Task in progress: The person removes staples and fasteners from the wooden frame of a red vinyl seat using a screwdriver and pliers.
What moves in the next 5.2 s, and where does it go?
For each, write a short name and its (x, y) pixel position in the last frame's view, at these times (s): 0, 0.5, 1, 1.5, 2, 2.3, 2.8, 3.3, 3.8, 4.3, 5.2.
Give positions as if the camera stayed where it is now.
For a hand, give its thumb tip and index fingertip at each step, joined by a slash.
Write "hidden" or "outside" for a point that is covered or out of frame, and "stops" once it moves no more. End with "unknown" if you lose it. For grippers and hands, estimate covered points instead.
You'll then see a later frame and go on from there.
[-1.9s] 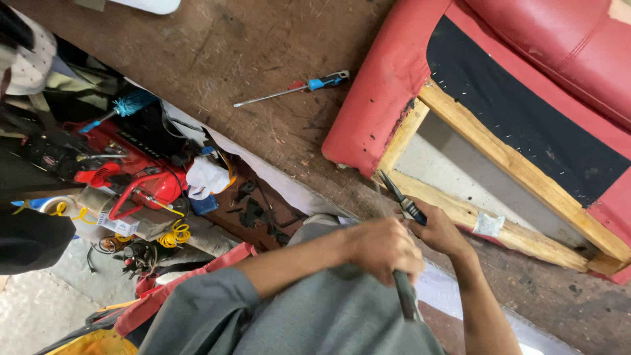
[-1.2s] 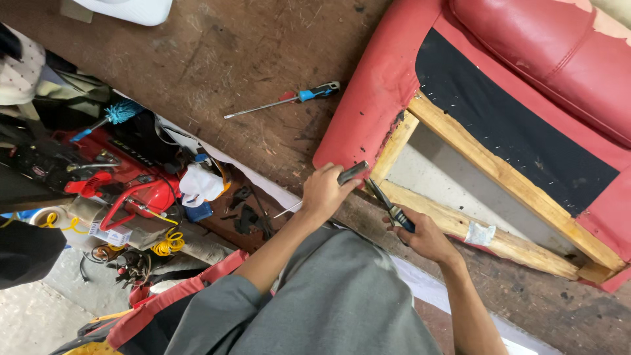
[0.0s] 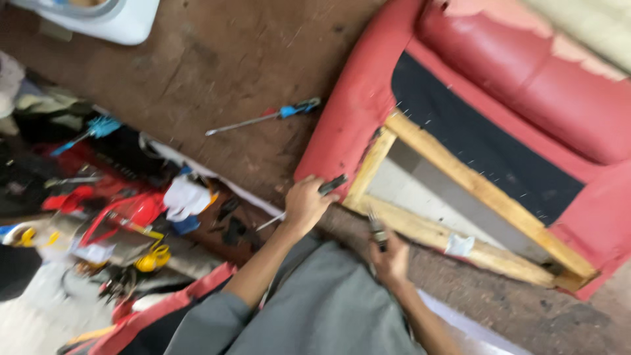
black-handled screwdriver: (306, 199) (309, 203) (411, 227) (412, 228) (416, 221) (416, 222) (403, 226) (394, 194) (410, 205) (415, 211) (410, 211)
needle-nose pliers: (378, 232) (440, 341) (470, 302) (473, 301) (564, 349) (523, 310) (482, 278) (503, 301) (474, 272) (505, 258) (563, 294)
left hand: (336, 199)/(322, 194) (346, 194)/(335, 187) (432, 246)/(441, 232) (431, 244)/(440, 231) (432, 229)/(442, 219) (434, 230)/(442, 221) (424, 238)/(426, 227) (432, 209)/(417, 197) (453, 227)/(427, 207) (456, 234)/(431, 212) (435, 223)/(435, 214)
right hand: (371, 239)/(378, 225) (431, 325)/(439, 317) (455, 303)/(459, 290) (458, 302)/(462, 288) (509, 324)/(536, 316) (484, 300)/(527, 281) (470, 290)/(499, 263) (474, 315)/(516, 295) (456, 287)/(474, 259) (478, 275)/(520, 242) (498, 288)/(549, 261)

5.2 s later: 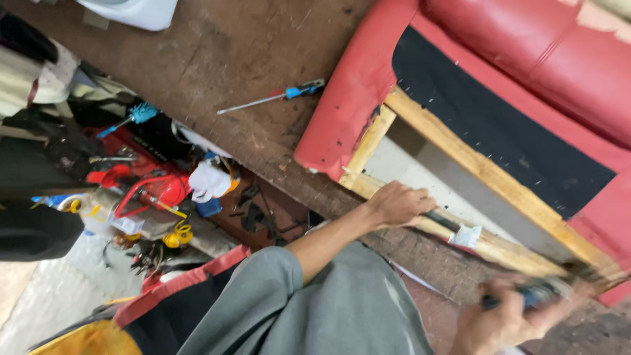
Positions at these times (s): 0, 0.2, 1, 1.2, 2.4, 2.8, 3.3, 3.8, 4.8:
black-handled screwdriver: (404, 203) (400, 200) (404, 194) (342, 183) (314, 192) (314, 195) (311, 200) (298, 195) (408, 198)
needle-nose pliers: (547, 291) (469, 258) (448, 270) (398, 243) (374, 184) (377, 193) (395, 235) (352, 232) (449, 228)
left hand: (429, 216)/(429, 207) (421, 216)/(428, 207) (437, 207)/(421, 194) (376, 172)/(356, 186) (342, 174)/(324, 180) (342, 180)/(324, 185) (340, 185)/(320, 191) (325, 184)/(315, 183) (433, 219)/(435, 199)
right hand: (479, 280)/(536, 256) (452, 269)/(492, 237) (432, 280)/(438, 262) (392, 256)/(392, 244) (376, 194)/(379, 182) (376, 199)/(377, 185) (395, 245)/(392, 226) (359, 244)/(352, 226) (435, 239)/(439, 224)

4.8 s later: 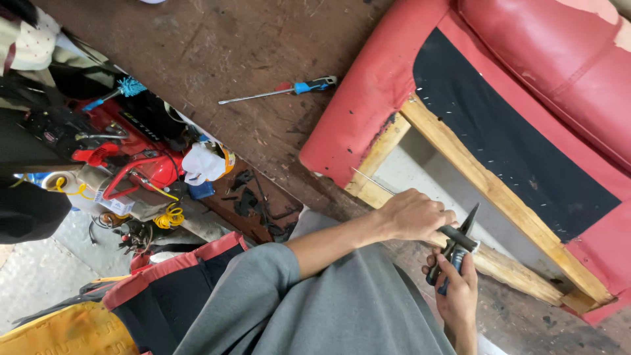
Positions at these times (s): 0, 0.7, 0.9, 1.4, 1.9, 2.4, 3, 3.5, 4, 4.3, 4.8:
black-handled screwdriver: (419, 213) (418, 212) (418, 210) (418, 211) (413, 205) (416, 208) (407, 204) (408, 208) (394, 226) (392, 242) (415, 231)
needle-nose pliers: (456, 249) (474, 251) (483, 256) (514, 273) (467, 259) (470, 269) (521, 310) (513, 303) (459, 264) (455, 259) (459, 252)
left hand: (442, 240)/(448, 219) (442, 232)/(450, 216) (440, 225)/(446, 212) (437, 222)/(439, 217) (434, 214)/(434, 209) (431, 220)/(432, 214) (418, 210)/(425, 207) (419, 210)/(425, 208) (401, 238)/(403, 230) (397, 262)/(415, 261) (419, 241)/(425, 235)
right hand: (440, 258)/(446, 243) (457, 260)/(469, 238) (463, 273)/(499, 240) (485, 282)/(538, 264) (459, 283)/(500, 257) (473, 288)/(506, 274) (479, 289)/(520, 288) (470, 288)/(511, 278) (438, 287)/(470, 261) (435, 280)/(458, 245) (439, 268)/(460, 242)

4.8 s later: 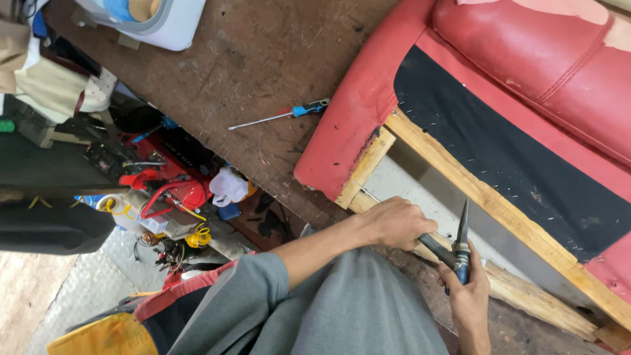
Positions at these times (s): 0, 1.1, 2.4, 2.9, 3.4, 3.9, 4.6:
black-handled screwdriver: (409, 227) (416, 209) (409, 201) (407, 198) (405, 196) (398, 215) (383, 225)
needle-nose pliers: (460, 248) (549, 294) (482, 257) (503, 256) (484, 246) (498, 258) (467, 244)
left hand: (414, 237)/(419, 231) (424, 210)/(427, 209) (420, 206)/(421, 203) (416, 201)/(418, 203) (420, 198)/(418, 203) (401, 223)/(404, 222) (386, 241)/(392, 233)
right hand: (442, 266)/(462, 238) (489, 280)/(543, 264) (468, 279)/(503, 242) (475, 272)/(521, 245) (456, 262)/(500, 235) (468, 271)/(509, 241) (449, 267)/(479, 231)

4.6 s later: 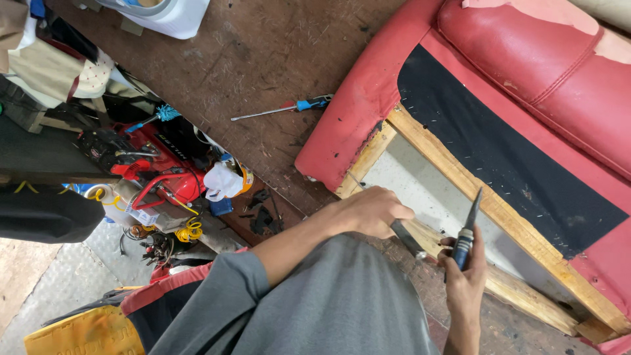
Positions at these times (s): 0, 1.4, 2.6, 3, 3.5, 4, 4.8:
black-handled screwdriver: (385, 215) (408, 206) (406, 202) (405, 196) (408, 197) (399, 208) (414, 198)
needle-nose pliers: (464, 238) (482, 249) (459, 258) (506, 289) (459, 252) (498, 260) (496, 261)
left hand: (387, 232)/(394, 223) (412, 212)/(417, 210) (416, 207)/(416, 205) (415, 201)/(414, 200) (416, 208)/(418, 204) (405, 221)/(410, 214) (419, 203)/(425, 199)
right hand: (447, 260)/(476, 225) (462, 268)/(503, 239) (434, 269)/(467, 253) (469, 285)/(520, 276) (441, 273)/(484, 249) (475, 272)/(518, 249) (473, 271)/(520, 250)

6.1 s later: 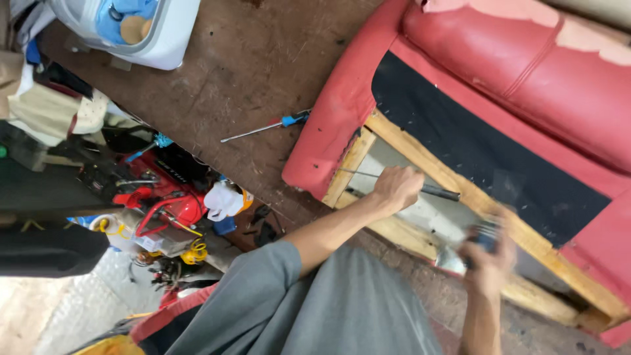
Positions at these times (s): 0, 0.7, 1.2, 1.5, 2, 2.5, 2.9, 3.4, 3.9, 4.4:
black-handled screwdriver: (402, 183) (383, 165) (300, 157) (304, 158) stops
needle-nose pliers: (487, 233) (492, 238) (374, 191) (372, 175) (370, 173) (361, 162) (378, 172) (371, 202) (372, 182) (370, 177)
left hand: (412, 186)/(414, 185) (395, 184)/(409, 172) (328, 159)/(317, 150) (330, 157)/(315, 154) stops
right hand: (476, 242)/(520, 213) (467, 251)/(488, 228) (377, 209)/(374, 184) (378, 192)/(372, 169) (374, 186)/(367, 164) (372, 173)/(372, 164) (373, 180)/(375, 166) (377, 210)/(367, 191) (372, 195)/(369, 177) (369, 189)/(369, 170)

